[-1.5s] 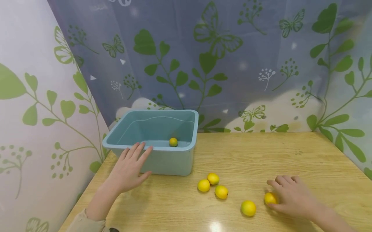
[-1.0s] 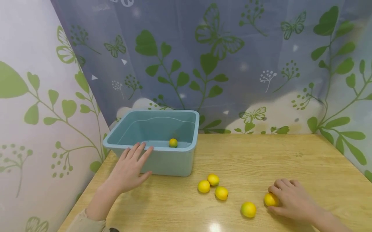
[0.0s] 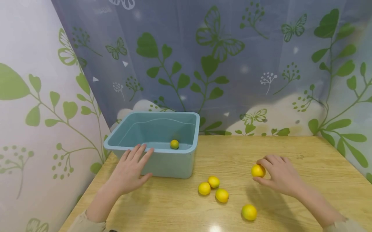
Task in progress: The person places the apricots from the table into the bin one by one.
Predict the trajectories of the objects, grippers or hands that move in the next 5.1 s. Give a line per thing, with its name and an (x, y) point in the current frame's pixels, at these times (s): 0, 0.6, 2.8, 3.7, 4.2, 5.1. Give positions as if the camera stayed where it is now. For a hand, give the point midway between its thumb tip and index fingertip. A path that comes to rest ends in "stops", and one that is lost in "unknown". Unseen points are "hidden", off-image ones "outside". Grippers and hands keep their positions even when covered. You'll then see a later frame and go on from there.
yellow apricot: (258, 171) (251, 154) (179, 128) (167, 148) stops
right hand: (252, 170) (245, 153) (178, 128) (181, 129) (201, 139) (237, 173)

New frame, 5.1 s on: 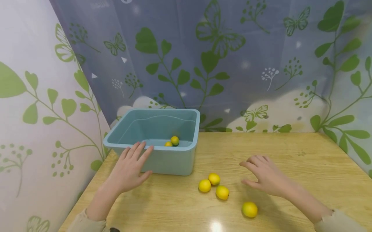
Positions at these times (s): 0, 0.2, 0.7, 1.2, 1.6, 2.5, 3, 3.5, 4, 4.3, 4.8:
yellow apricot: (249, 209) (249, 209) (249, 209) (249, 209) (249, 206) (241, 184) (232, 169) (220, 154) (203, 142) (192, 137) (181, 130)
right hand: (238, 169) (243, 179) (244, 201) (242, 207) (242, 203) (237, 181) (229, 167) (218, 153) (202, 142) (194, 138) (183, 132)

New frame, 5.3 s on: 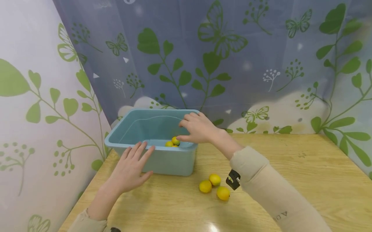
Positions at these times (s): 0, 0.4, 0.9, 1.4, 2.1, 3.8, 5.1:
yellow apricot: (223, 193) (223, 193) (223, 193) (223, 193) (223, 193) (227, 185) (214, 152)
right hand: (179, 132) (186, 134) (202, 149) (219, 168) (222, 188) (223, 184) (211, 151)

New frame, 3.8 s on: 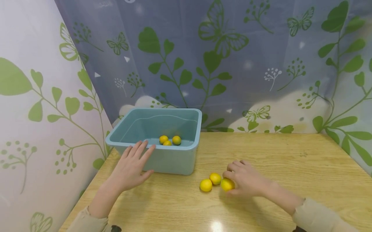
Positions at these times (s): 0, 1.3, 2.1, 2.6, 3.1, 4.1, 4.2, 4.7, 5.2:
yellow apricot: (227, 184) (215, 151) (192, 134) (180, 133) hidden hidden hidden hidden hidden
right hand: (224, 183) (212, 150) (191, 135) (179, 133) (184, 134) (215, 164) (215, 167) (215, 175) (214, 176)

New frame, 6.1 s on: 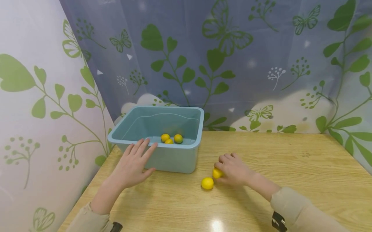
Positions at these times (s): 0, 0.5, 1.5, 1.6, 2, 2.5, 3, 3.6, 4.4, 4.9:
yellow apricot: (218, 173) (220, 156) (207, 133) (205, 132) (191, 129) (179, 134) (187, 142) stops
right hand: (215, 171) (217, 155) (206, 133) (203, 132) (191, 129) (181, 128) (188, 131) (208, 150) (207, 177) (207, 181)

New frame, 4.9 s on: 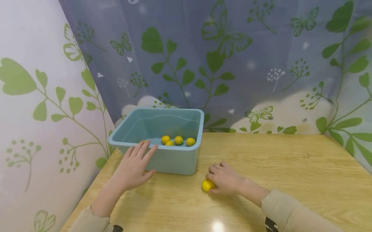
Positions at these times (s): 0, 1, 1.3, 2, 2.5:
yellow apricot: (208, 185) (210, 168) (211, 159) (207, 142) hidden
right hand: (208, 183) (210, 167) (210, 158) (206, 142) unknown

